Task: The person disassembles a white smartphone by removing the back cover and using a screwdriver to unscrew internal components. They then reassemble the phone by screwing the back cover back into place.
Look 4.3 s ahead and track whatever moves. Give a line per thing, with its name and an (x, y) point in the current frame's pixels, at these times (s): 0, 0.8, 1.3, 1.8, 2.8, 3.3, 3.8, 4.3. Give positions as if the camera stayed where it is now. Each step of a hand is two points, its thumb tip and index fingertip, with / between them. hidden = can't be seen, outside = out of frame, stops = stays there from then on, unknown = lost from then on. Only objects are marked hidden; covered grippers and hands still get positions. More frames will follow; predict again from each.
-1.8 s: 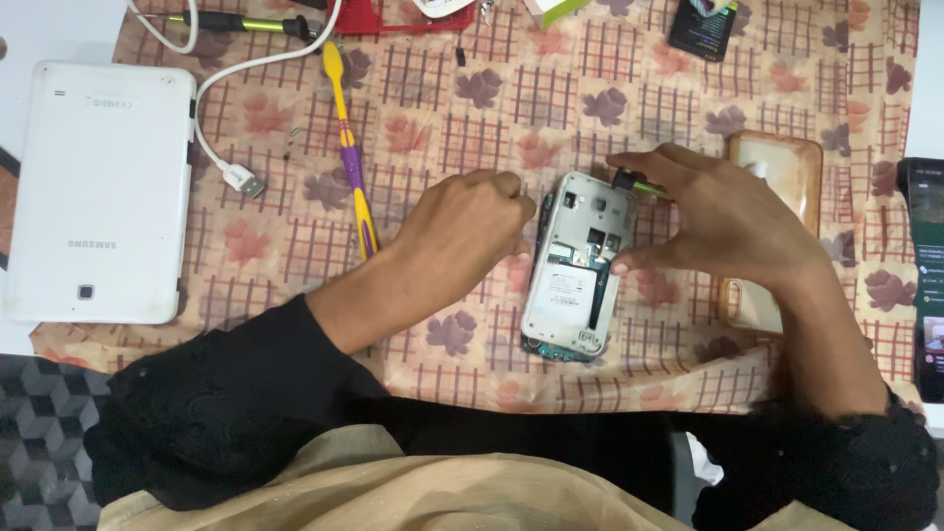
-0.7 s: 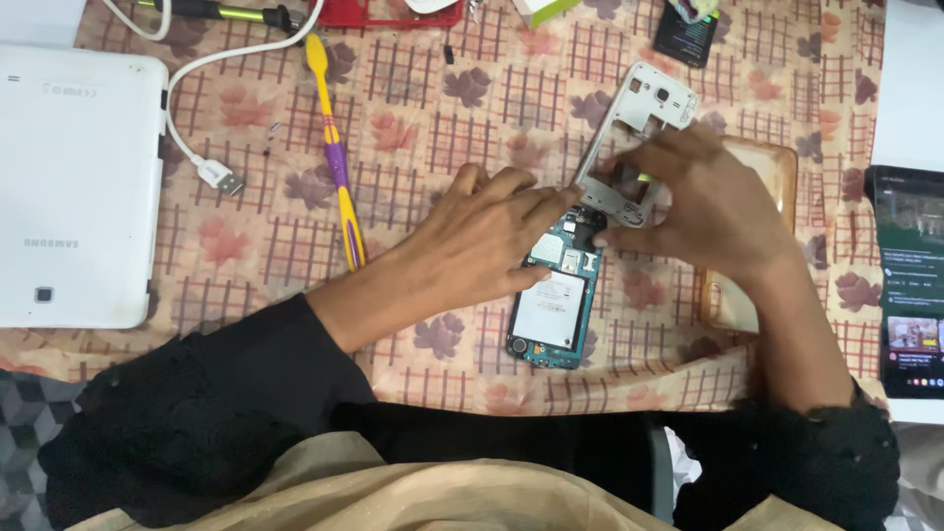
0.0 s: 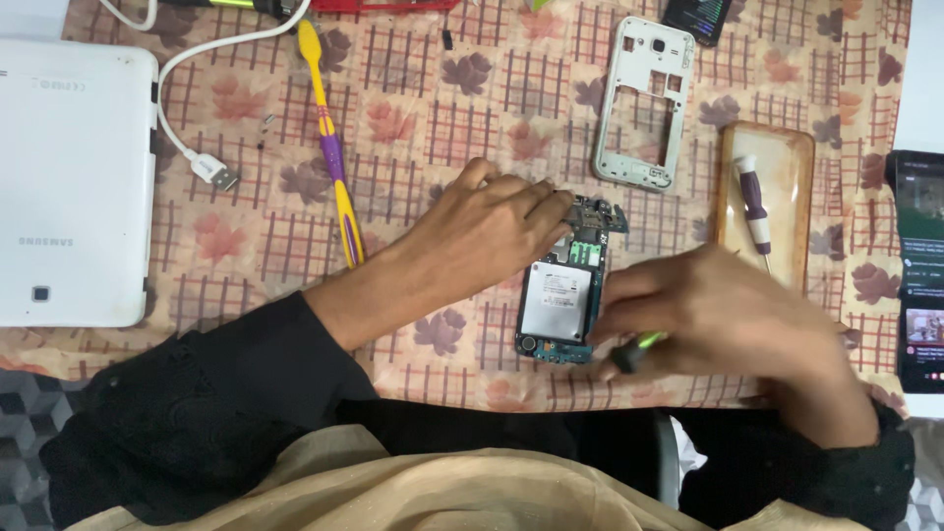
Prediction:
green and black screwdriver: (652, 341) (590, 345) (578, 373) (709, 163) (700, 177) stops
blue main circuit board: (588, 217) (579, 228) (580, 229) (583, 222) (596, 228) (596, 243) (605, 261) (626, 268)
L-shaped blue circuit board: (568, 351) (562, 347) (568, 347) (573, 346) (581, 375) (671, 311) (640, 290) (677, 257)
left hand: (556, 232)/(556, 197) (548, 254)/(549, 203) (540, 246)/(550, 202) (550, 244)/(551, 198) (562, 249)/(555, 217) (567, 258)/(558, 236) (572, 276)/(565, 249) (583, 288)/(583, 245)
right hand: (601, 355)/(602, 339) (562, 367)/(562, 327) (572, 354)/(570, 343) (716, 109)/(768, 41) (598, 398)/(593, 376) (677, 324)/(683, 327) (680, 307)/(658, 291) (653, 307)/(659, 282)

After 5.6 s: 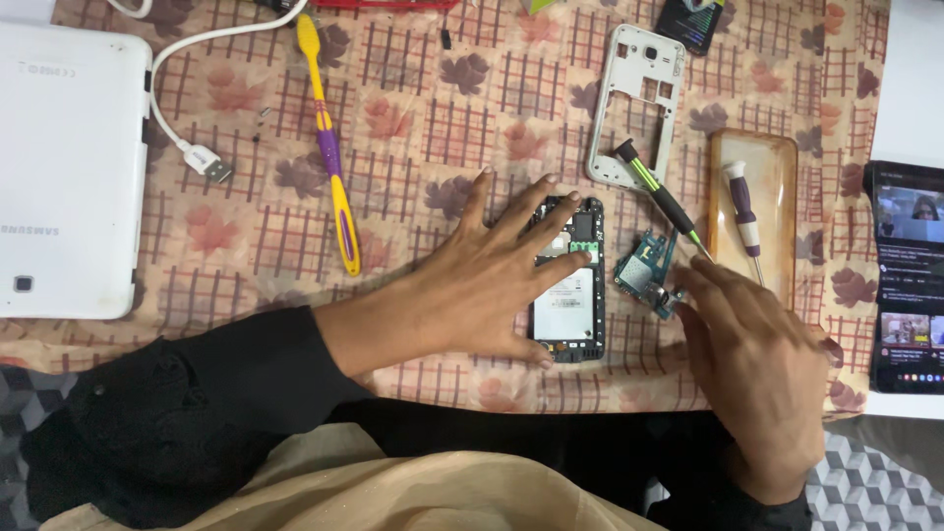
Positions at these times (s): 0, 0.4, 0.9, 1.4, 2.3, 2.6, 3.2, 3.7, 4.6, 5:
green and black screwdriver: (665, 202) (659, 207) (727, 180) (740, 174) (715, 187) stops
yellow and purple toothbrush: (327, 145) (327, 145) (327, 145) (333, 137) (722, 257) (726, 320) (745, 357) (795, 277) (677, 143) (704, 153)
blue main circuit board: (645, 277) (645, 277) (645, 277) (645, 277) (629, 279) (621, 286) (615, 285) (594, 264) (567, 196) (588, 213)
black phone body with white label: (568, 279) (567, 280) (564, 280) (545, 286) stops
left hand: (541, 370)/(579, 255) (511, 374)/(581, 266) (522, 352)/(576, 294) (345, 146)/(328, 118) (617, 305)/(622, 209) (602, 315)/(638, 242) (603, 317)/(637, 224) (568, 306)/(629, 234) (510, 202)/(591, 167) (572, 221)/(571, 198)
right hand: (679, 305)/(685, 279) (681, 258)/(692, 230) (760, 219)/(766, 207) (725, 221)/(725, 213) (749, 299)/(728, 268) (761, 346)/(743, 318) (790, 393)/(767, 366) (747, 310)/(763, 282) (622, 203)/(631, 185) (624, 201)/(665, 204)

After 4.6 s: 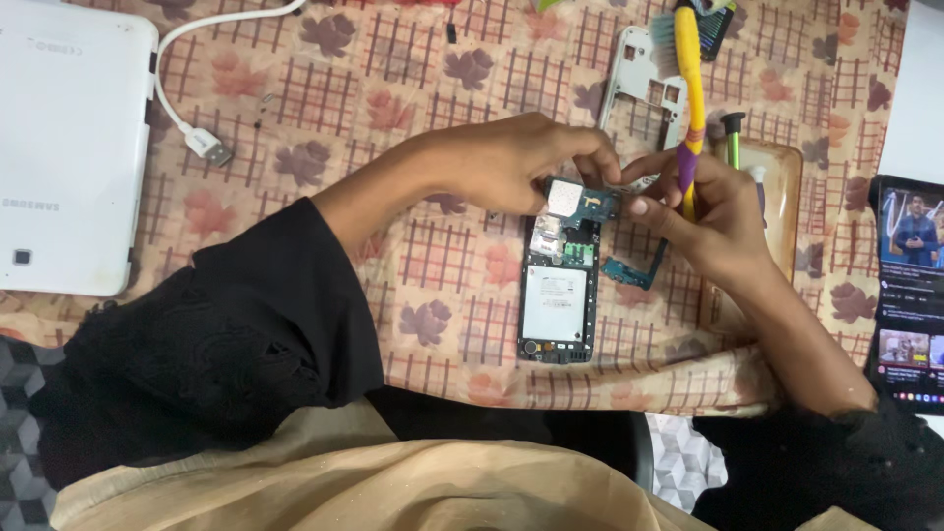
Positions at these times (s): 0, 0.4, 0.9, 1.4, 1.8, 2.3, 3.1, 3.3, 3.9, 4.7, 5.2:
yellow and purple toothbrush: (689, 148) (715, 157) (654, 160) (610, 200) (622, 196) (703, 87) (679, 117) stops
blue main circuit board: (581, 201) (602, 217) (581, 239) (568, 242) (567, 242) (558, 240) (564, 234) stops
L-shaped blue circuit board: (637, 276) (637, 276) (637, 276) (637, 276) (637, 276) (637, 276) (625, 291) (626, 313) (564, 340) stops
left hand: (525, 207)/(605, 173) (586, 223)/(586, 201) (559, 209)/(565, 164) (536, 223)/(541, 199) (554, 270)/(545, 176) (537, 277)/(528, 200) (541, 272)/(540, 196) stops
right hand: (636, 208)/(644, 189) (638, 205)/(678, 207) (615, 241)/(665, 240) (596, 260)/(602, 215) (624, 220)/(617, 214) (728, 126)/(719, 108) (629, 303)/(630, 283) (640, 320)/(633, 301) (579, 370)/(580, 345) (579, 374)/(591, 343) (582, 365)/(583, 340)

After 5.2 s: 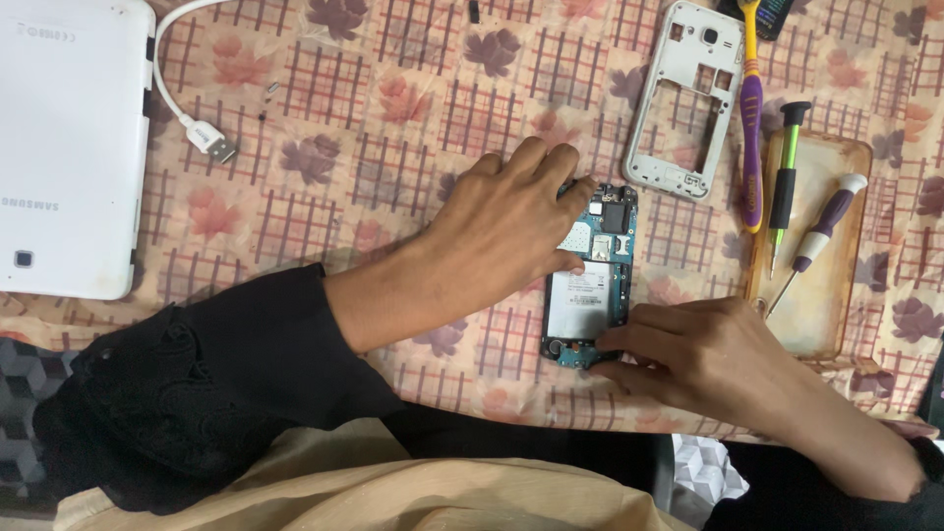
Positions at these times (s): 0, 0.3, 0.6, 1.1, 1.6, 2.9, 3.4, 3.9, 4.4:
left hand: (568, 273)/(577, 178) (569, 273)/(572, 181) (567, 271)/(574, 179) (571, 274)/(571, 178) (559, 346)/(603, 217) (560, 356)/(602, 223) (558, 357)/(600, 223) (560, 361)/(601, 224) (565, 347)/(596, 200)
right hand: (609, 373)/(611, 346) (612, 374)/(613, 344) (612, 370)/(597, 343) (611, 371)/(604, 347) (597, 375)/(600, 355) (622, 404)/(608, 369) (612, 396)/(600, 370) (617, 390)/(600, 370) (612, 397)/(600, 369)

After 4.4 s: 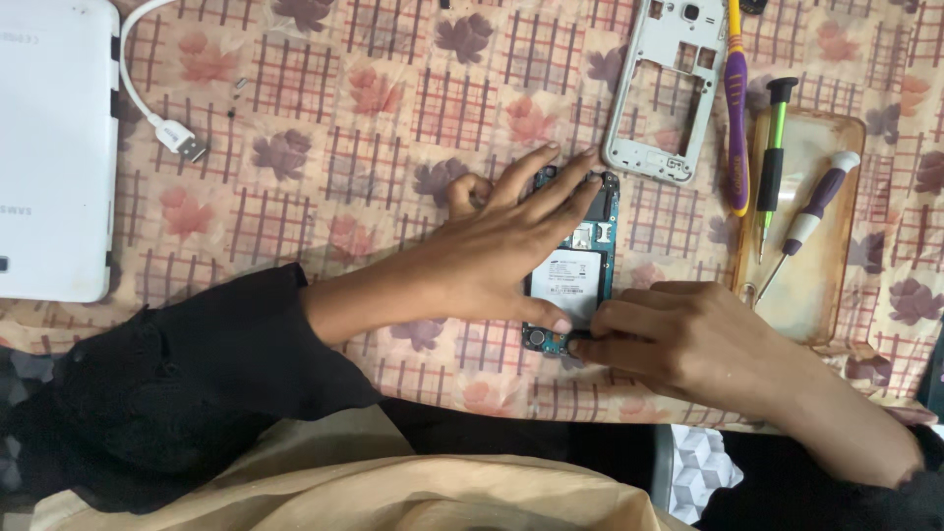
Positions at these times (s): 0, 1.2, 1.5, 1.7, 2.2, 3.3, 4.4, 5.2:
left hand: (559, 334)/(587, 182) (556, 340)/(591, 198) (556, 339)/(591, 203) (555, 343)/(610, 217) (560, 333)/(604, 211) (552, 342)/(600, 208) (547, 348)/(600, 209) (547, 354)/(597, 204)

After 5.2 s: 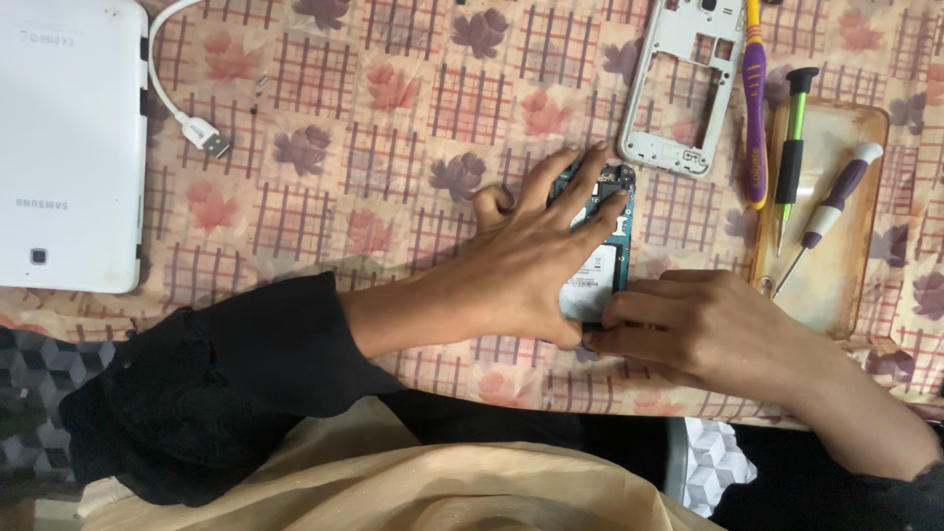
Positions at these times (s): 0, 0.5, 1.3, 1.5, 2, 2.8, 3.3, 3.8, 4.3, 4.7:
left hand: (559, 346)/(611, 196) (562, 347)/(614, 203) (559, 342)/(621, 223) (561, 335)/(620, 223) (564, 338)/(621, 221) (564, 343)/(623, 218) (559, 354)/(625, 217) (569, 346)/(628, 220) (562, 341)/(620, 222) (567, 355)/(619, 217)

